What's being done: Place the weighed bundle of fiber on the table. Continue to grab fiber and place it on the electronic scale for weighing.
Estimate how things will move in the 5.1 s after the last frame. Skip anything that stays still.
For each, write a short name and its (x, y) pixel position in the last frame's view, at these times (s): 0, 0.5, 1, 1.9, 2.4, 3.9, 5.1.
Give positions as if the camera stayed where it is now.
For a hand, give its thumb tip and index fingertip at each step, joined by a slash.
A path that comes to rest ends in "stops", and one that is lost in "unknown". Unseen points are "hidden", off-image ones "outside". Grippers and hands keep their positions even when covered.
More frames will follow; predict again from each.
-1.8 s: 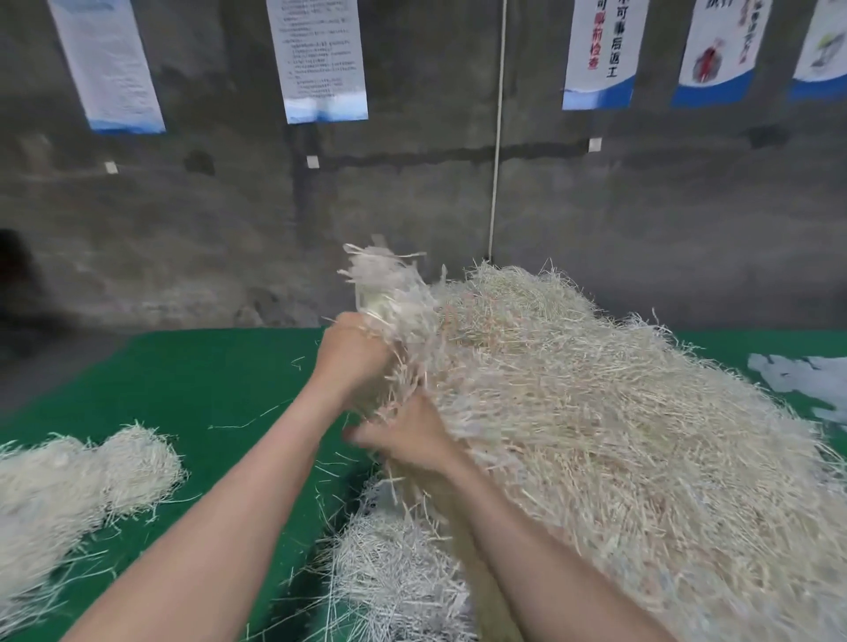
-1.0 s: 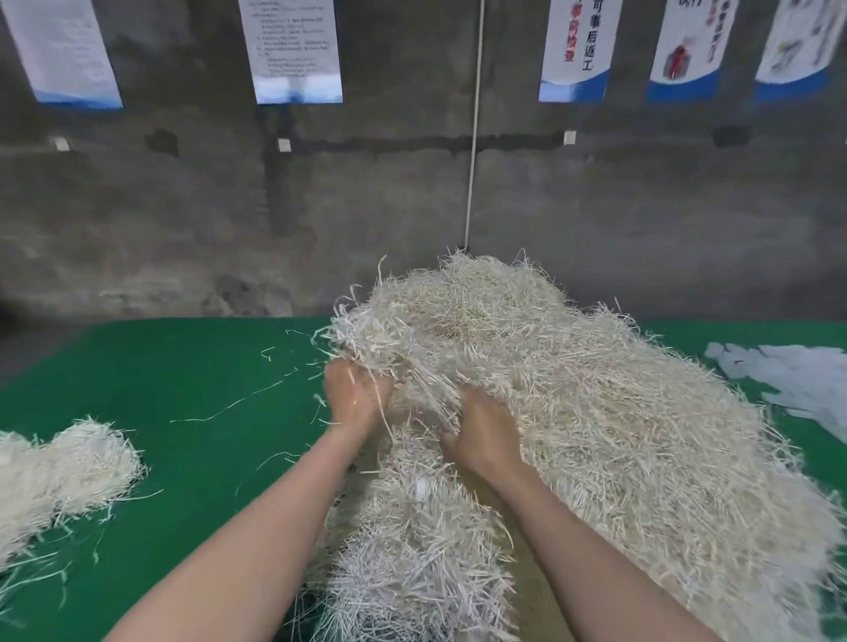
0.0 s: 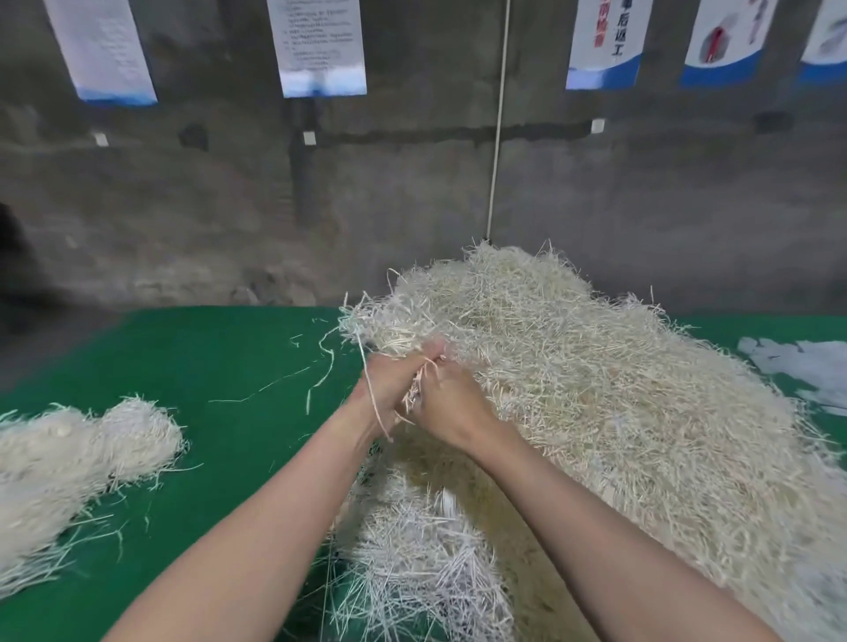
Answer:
ball of pale fiber: (394, 334) (370, 354) (403, 378) (294, 542) outside outside outside
left hand: (447, 339)/(434, 362) (378, 341)/(388, 337) (383, 354)/(393, 353) (314, 504)/(308, 489) outside/(333, 605) (288, 591)/(295, 580) (417, 485)/(423, 463)
right hand: (418, 389)/(412, 389) (437, 435)/(451, 362) (424, 386)/(406, 346) (323, 574)/(345, 477) outside/(358, 610) (375, 634)/(370, 618) (438, 528)/(456, 501)

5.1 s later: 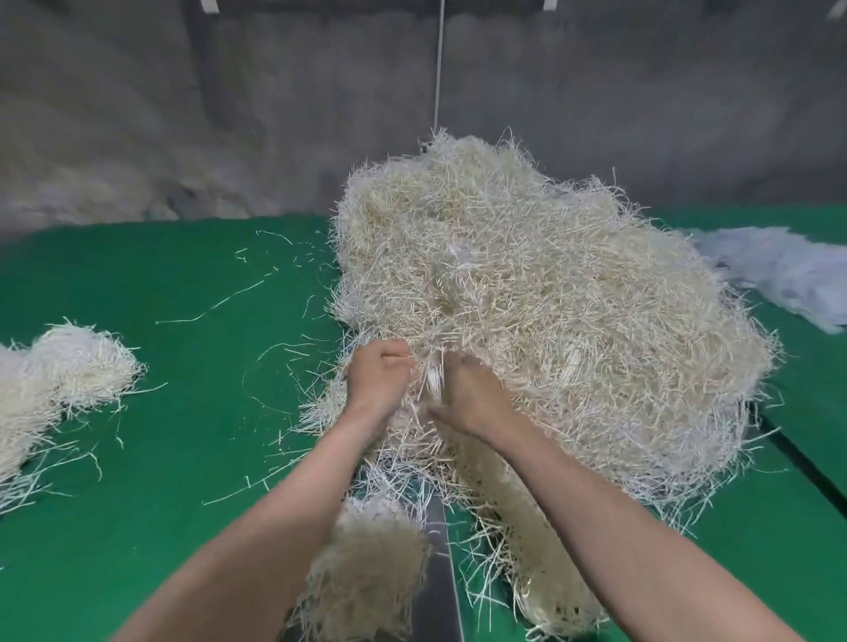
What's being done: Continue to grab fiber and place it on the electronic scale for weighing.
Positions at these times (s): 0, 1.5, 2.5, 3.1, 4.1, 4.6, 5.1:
ball of pale fiber: (367, 567) (367, 567) (367, 567) (367, 567) (367, 567) (367, 567) (363, 585)
small tuft of pale fiber: hidden (432, 255) (345, 204) (236, 204) (347, 420) (374, 505) (369, 530)
left hand: (407, 363)/(410, 344) (410, 269)/(424, 249) (331, 226)/(348, 227) (248, 201)/(254, 182) (295, 375)/(294, 339) (345, 515)/(352, 493) (327, 552)/(338, 542)
right hand: (428, 400)/(441, 376) (502, 282)/(488, 267) (400, 247)/(420, 191) (376, 371)/(375, 381) (377, 407)/(415, 391) (407, 498)/(423, 491) (398, 562)/(410, 497)

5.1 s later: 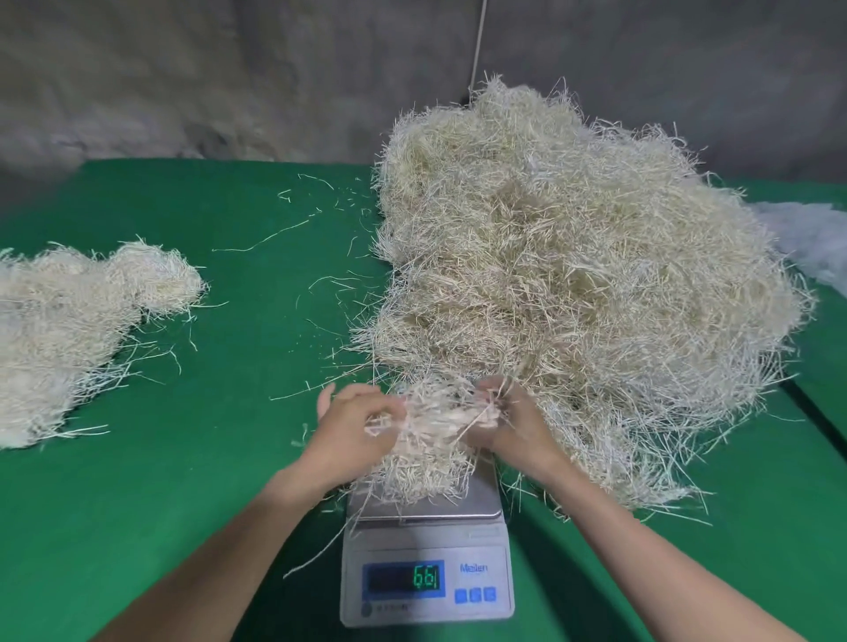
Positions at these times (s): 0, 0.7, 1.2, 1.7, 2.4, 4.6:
ball of pale fiber: (423, 457) (419, 441) (419, 441) (419, 441) (396, 456) (393, 259)
left hand: (397, 425)/(411, 414) (392, 344)/(401, 339) (394, 339)/(406, 334) (394, 333)/(406, 331) (373, 387)/(375, 369) (389, 226)/(376, 206)
right hand: (457, 438)/(469, 388) (485, 354)/(480, 329) (480, 352)/(473, 333) (472, 351)/(466, 332) (412, 510)/(389, 399) (451, 207)/(443, 201)

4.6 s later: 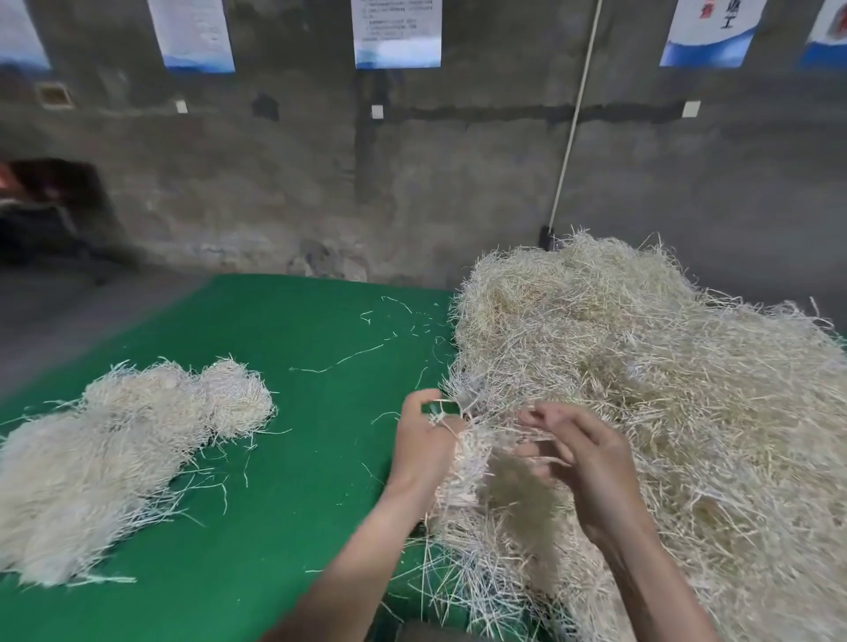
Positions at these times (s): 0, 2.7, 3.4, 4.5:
ball of pale fiber: (463, 470) (520, 481) (518, 488) (528, 552)
left hand: (462, 410)/(450, 383) (511, 404)/(495, 395) (486, 413)/(497, 438) (481, 475)/(506, 501)
right hand: (538, 415)/(528, 400) (511, 411)/(496, 389) (525, 436)/(511, 474) (527, 510)/(524, 508)

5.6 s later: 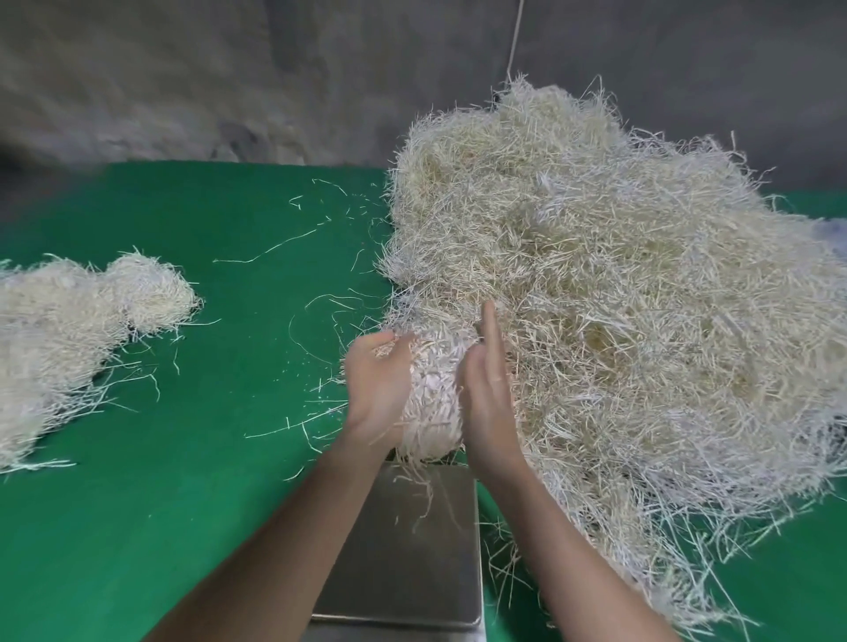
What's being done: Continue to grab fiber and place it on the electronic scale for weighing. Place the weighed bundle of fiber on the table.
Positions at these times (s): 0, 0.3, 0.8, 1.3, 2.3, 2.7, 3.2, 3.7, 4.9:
ball of pale fiber: (431, 394) (458, 357) (447, 380) (431, 397) (171, 349) (129, 352) (115, 356) (133, 347) (133, 347)
left hand: (404, 331)/(397, 323) (461, 340)/(436, 339) (410, 314)/(433, 349) (371, 314)/(396, 331) (168, 350)/(172, 358) (123, 341)/(112, 341) (116, 386)/(147, 343) (206, 355)/(207, 336) (502, 279)/(497, 256)
right hand: (452, 340)/(467, 295) (492, 302)/(491, 291) (467, 348)/(449, 374) (443, 352)/(431, 358) (240, 395)/(253, 386) (260, 447)/(260, 401) (259, 448)/(258, 401) (274, 444)/(273, 408) (577, 246)/(565, 227)

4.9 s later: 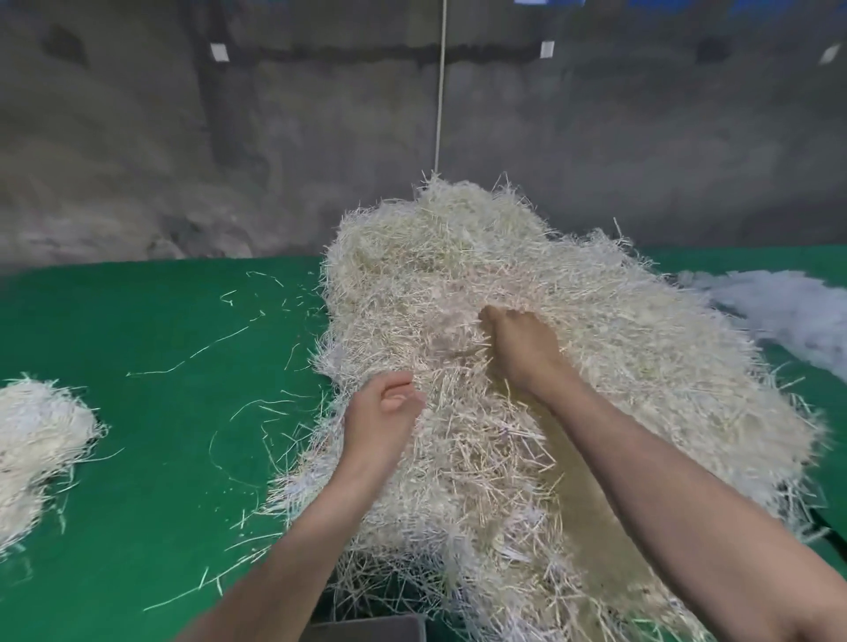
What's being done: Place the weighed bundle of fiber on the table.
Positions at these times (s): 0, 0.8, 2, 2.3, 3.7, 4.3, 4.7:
loose bunch of pale fiber: hidden (428, 328) (406, 309) (393, 297) (324, 281) (313, 275) (406, 327)
left hand: (423, 391)/(415, 366) (467, 307)/(437, 322) (328, 329)/(336, 326) (375, 327)/(379, 321) (295, 272)/(302, 267) (284, 254)/(288, 247) (333, 346)/(356, 292)
right hand: (498, 342)/(484, 324) (451, 355)/(489, 300) (506, 321)/(507, 303) (473, 296)/(462, 266) (478, 373)/(492, 308) (426, 370)/(456, 297) (482, 351)/(463, 315)

